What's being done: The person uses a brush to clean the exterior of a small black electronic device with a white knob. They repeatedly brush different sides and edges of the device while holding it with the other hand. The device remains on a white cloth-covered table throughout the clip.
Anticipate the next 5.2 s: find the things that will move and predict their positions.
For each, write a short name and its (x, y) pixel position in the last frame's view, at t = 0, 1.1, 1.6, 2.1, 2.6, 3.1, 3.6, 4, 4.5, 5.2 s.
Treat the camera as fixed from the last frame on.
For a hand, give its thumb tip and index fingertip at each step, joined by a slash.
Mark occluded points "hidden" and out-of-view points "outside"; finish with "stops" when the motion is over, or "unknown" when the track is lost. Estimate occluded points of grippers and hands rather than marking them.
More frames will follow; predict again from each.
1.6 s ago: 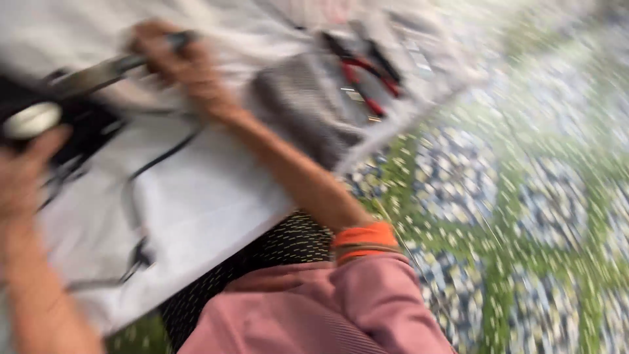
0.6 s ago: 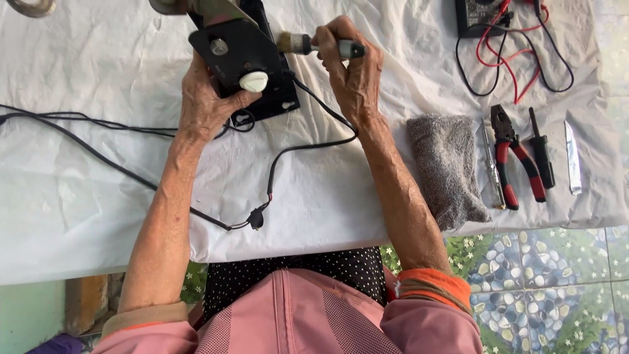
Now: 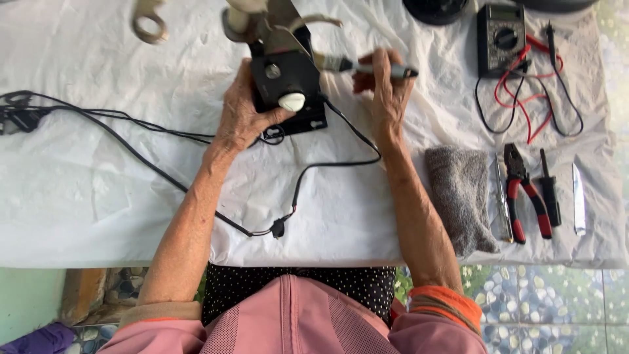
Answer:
small paintbrush with gray and black handle: (356, 67) (338, 106) (338, 106) (338, 106) (343, 80) (373, 48) (384, 60) (378, 58) (365, 33) (372, 13)
black corded device with white knob: (285, 77) (295, 73) (300, 71) (295, 77) (291, 78) (289, 76) (287, 78) (284, 78) (285, 76) (289, 75)
right hand: (377, 52)/(361, 65) (337, 183)/(340, 191) unknown

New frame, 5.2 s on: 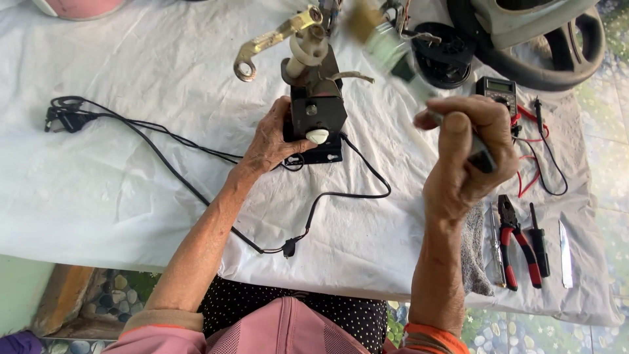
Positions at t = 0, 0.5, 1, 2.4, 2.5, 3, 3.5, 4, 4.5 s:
small paintbrush with gray and black handle: (413, 79) (394, 90) (373, 102) (372, 104) (372, 104) (372, 104) (371, 102) (385, 100) (386, 120)
right hand: (463, 117)/(444, 114) (413, 96)/(404, 93) (372, 121)/(369, 109) (366, 129)/(364, 114) (366, 129)/(364, 114) (366, 129)/(364, 114) (366, 128)/(364, 113) (389, 114)/(390, 103) (415, 106)/(398, 111)

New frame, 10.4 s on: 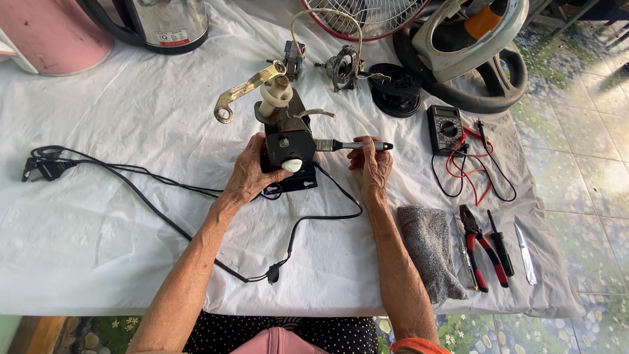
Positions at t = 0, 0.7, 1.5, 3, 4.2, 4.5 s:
small paintbrush with gray and black handle: (347, 145) (347, 146) (345, 145) (347, 146) (389, 100) (347, 145)
black corded device with white knob: (289, 144) (288, 145) (287, 144) (288, 144) (15, 23) (288, 145)

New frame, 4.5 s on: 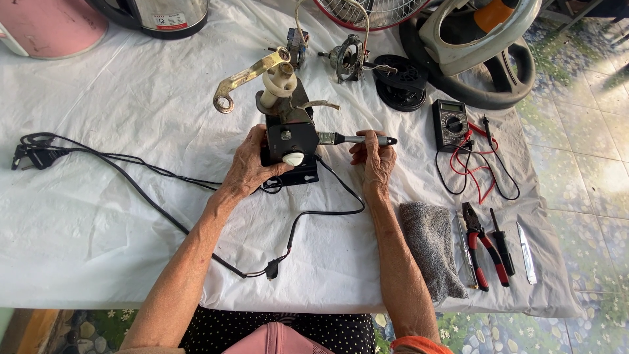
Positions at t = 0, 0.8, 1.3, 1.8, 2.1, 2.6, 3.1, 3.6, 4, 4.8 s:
small paintbrush with gray and black handle: (350, 139) (369, 132) (386, 129) (318, 176) (282, 203) (300, 206) (286, 205) (314, 191) (307, 194) (304, 180)
black corded device with white knob: (290, 137) (290, 136) (289, 137) (290, 132) (292, 130) (283, 142) (285, 141) (284, 140) (284, 141) (278, 144)
left hand: (295, 163)/(274, 139) (295, 164)/(273, 137) (295, 166)/(274, 136) (290, 166)/(272, 131) (290, 166)/(271, 134) (252, 151)/(268, 135) (256, 144)/(268, 138) (256, 141)/(267, 140) (256, 142)/(266, 141) (251, 143)/(264, 144)
right hand: (370, 130)/(359, 134) (397, 128)/(383, 131) (425, 135)/(411, 134) (330, 202)/(324, 204) (290, 223)/(284, 219) (294, 218)/(288, 217) (280, 215)/(276, 212) (313, 204)/(309, 200) (307, 219)/(303, 213) (300, 213)/(296, 208)

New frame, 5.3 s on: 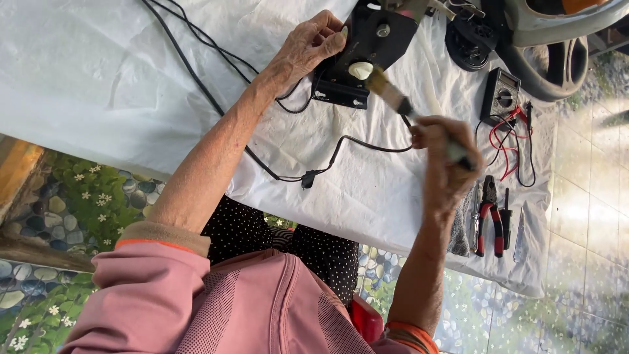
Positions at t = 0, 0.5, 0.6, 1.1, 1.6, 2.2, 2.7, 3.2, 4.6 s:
small paintbrush with gray and black handle: (413, 116) (426, 77) (419, 85) (420, 80) (405, 77) (403, 91) (401, 107) hidden (407, 85)
black corded device with white knob: (370, 44) (370, 44) (370, 44) (372, 42) (369, 42) (369, 42) (373, 49) (354, 51) (366, 45)
left hand: (345, 39)/(346, 41) (361, 73)/(352, 37) (360, 72)/(351, 36) (363, 71)/(349, 38) (362, 73)/(350, 37) (336, 29)/(332, 35) (316, 23)/(326, 25) (308, 20)/(319, 22) (321, 35)/(326, 31)
right hand: (433, 127)/(426, 124) (452, 72)/(431, 77) (451, 72)/(426, 82) (444, 76)/(425, 77) (404, 85)/(404, 72) (377, 60)/(428, 12) (344, 48)/(410, 21) (349, 64)/(411, 4) (411, 112)/(415, 95)

